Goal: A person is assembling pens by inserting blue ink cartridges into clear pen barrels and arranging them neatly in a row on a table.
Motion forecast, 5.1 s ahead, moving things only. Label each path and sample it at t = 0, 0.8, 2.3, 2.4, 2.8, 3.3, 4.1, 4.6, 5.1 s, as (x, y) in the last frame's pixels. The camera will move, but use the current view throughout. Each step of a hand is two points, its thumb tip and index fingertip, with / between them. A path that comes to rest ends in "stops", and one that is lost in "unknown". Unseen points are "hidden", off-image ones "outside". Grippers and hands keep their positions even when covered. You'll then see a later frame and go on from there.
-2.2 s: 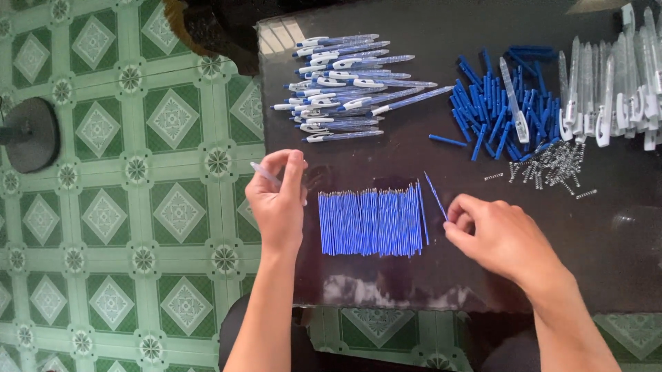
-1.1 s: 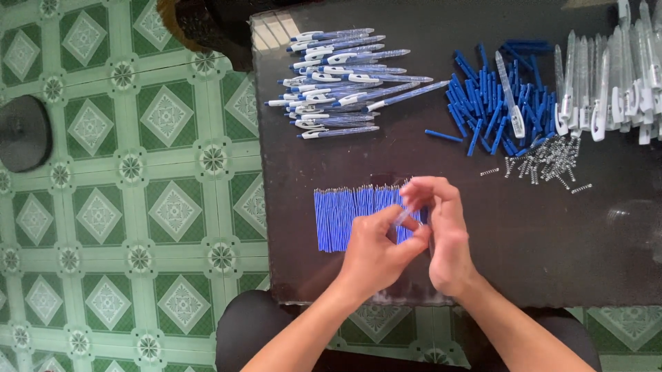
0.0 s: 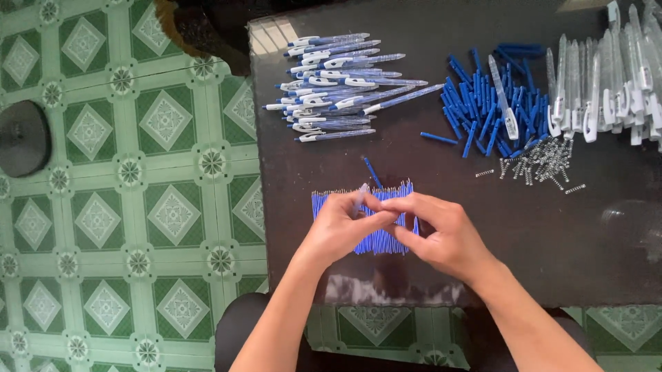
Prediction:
clear pen barrel: (362, 198) (366, 186) hidden hidden hidden hidden hidden hidden hidden
short blue plastic tube: (372, 173) (372, 173) (364, 161) (370, 161) (405, 198) (428, 182) (427, 199) hidden hidden
left hand: (389, 220)/(383, 217) (349, 178)/(357, 155) (352, 166)/(358, 164) (359, 169)/(364, 165) (394, 200)/(395, 193) (388, 214)/(377, 194) (380, 227)/(376, 206) (363, 221)/(348, 210) (364, 221)/(351, 212)
right hand: (391, 226)/(382, 209) (405, 223)/(389, 205) unknown

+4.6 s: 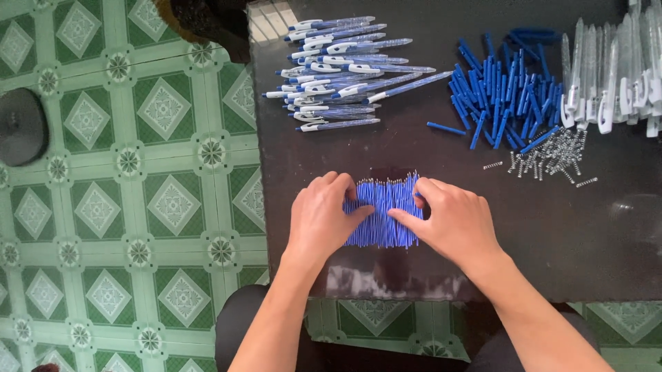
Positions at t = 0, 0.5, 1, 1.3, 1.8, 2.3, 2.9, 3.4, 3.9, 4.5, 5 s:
short blue plastic tube: hidden hidden hidden hidden hidden hidden hidden hidden hidden (423, 188) (498, 128)
left hand: (365, 213)/(350, 202) (366, 213)/(353, 204) (370, 214)/(356, 206) (366, 211)/(352, 205) (369, 210)/(353, 206) (373, 210)/(354, 206) (372, 210)/(353, 206) (367, 209)/(348, 203) (366, 207)/(346, 203) (368, 205)/(346, 199) (373, 196)/(346, 196)
right hand: (393, 211)/(424, 212) (395, 211)/(425, 213) (388, 208)/(422, 213) (391, 209)/(423, 215) (388, 207)/(421, 214) (389, 209)/(421, 214) (385, 212)/(421, 213) (386, 211)/(422, 213) (386, 211)/(424, 213) (408, 195)/(424, 191) (503, 128)/(504, 124)

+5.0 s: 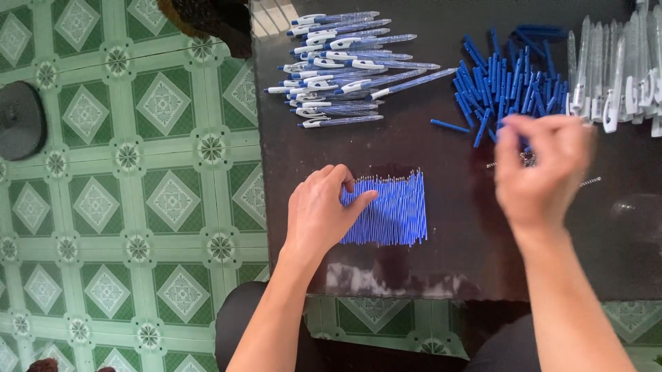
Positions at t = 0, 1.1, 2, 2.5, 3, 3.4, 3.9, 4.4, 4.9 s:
row of blue ink cartridges: (371, 212) (372, 211) (371, 211) (372, 211) (372, 211) (371, 211) (369, 209) (361, 210) (350, 209)
left hand: (374, 193)/(347, 193) (387, 265)/(387, 172) (387, 252)/(388, 179) (392, 251)/(389, 179) (440, 256)/(418, 202) (462, 269)/(437, 206) (458, 268)/(428, 202) (447, 268)/(417, 202) (432, 265)/(403, 200)
right hand: (507, 126)/(507, 122) (411, 245)/(408, 172) (412, 251)/(397, 176) (405, 251)/(397, 173) (416, 203)/(419, 156) (522, 179)/(504, 154) (524, 163)/(503, 148) (520, 160)/(501, 148) (517, 161)/(500, 148)

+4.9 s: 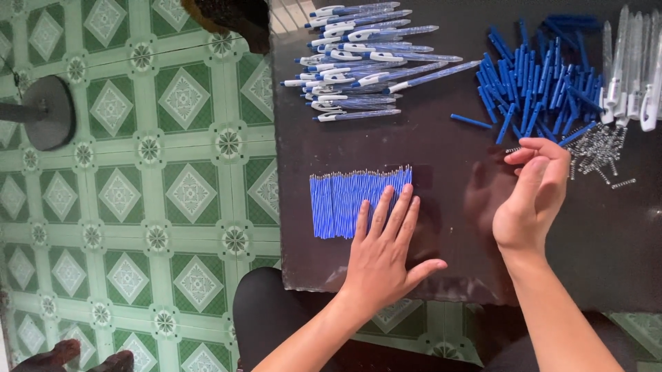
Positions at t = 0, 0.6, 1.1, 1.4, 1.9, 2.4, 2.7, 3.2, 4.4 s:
left hand: (446, 265)/(418, 197) (434, 261)/(405, 195) (433, 260)/(407, 195) (420, 252)/(400, 200) (345, 239)/(334, 209) stops
right hand: (542, 159)/(524, 145) (539, 159)/(521, 145) (537, 159)/(521, 144) (488, 164)/(486, 159) (400, 211)/(401, 197) stops

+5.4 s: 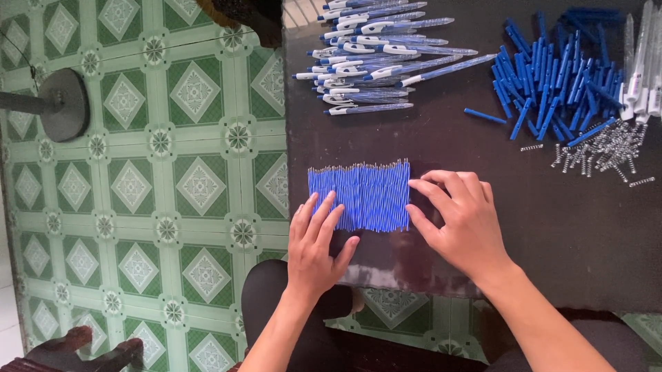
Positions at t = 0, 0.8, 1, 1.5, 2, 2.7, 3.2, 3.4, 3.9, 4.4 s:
left hand: (359, 237)/(342, 205) (359, 236)/(340, 204) (360, 236)/(340, 204) (359, 237)/(338, 204) (358, 236)/(338, 206) (344, 228)/(319, 200) (365, 243)/(338, 207) (384, 253)/(364, 210) (384, 248)/(369, 208) (381, 244)/(368, 209)

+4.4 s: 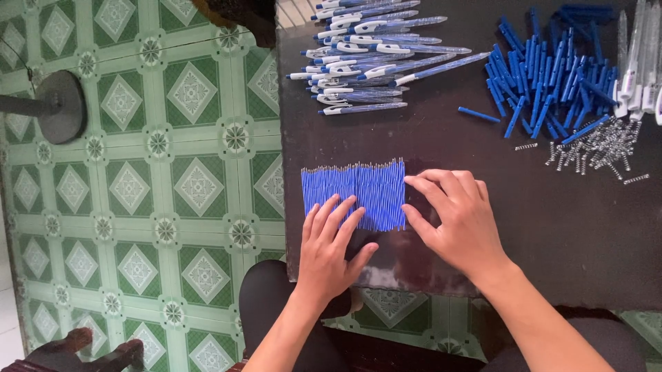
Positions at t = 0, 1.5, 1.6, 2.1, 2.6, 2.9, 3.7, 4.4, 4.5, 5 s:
left hand: (377, 244)/(364, 209) (377, 235)/(356, 195) (377, 233)/(357, 191) (376, 229)/(356, 188) (371, 230)/(353, 191) (375, 231)/(355, 190) (356, 233)/(362, 212) (355, 232)/(358, 215) (356, 232)/(359, 217) (341, 236)/(328, 204)
right hand: (404, 207)/(407, 181) (405, 208)/(407, 181) (405, 208)/(408, 181) (405, 208)/(408, 181) (405, 209)/(409, 187) (405, 207)/(409, 188) (377, 237)/(382, 201) (396, 233)/(398, 193) (396, 234)/(398, 195) (406, 234)/(410, 195)

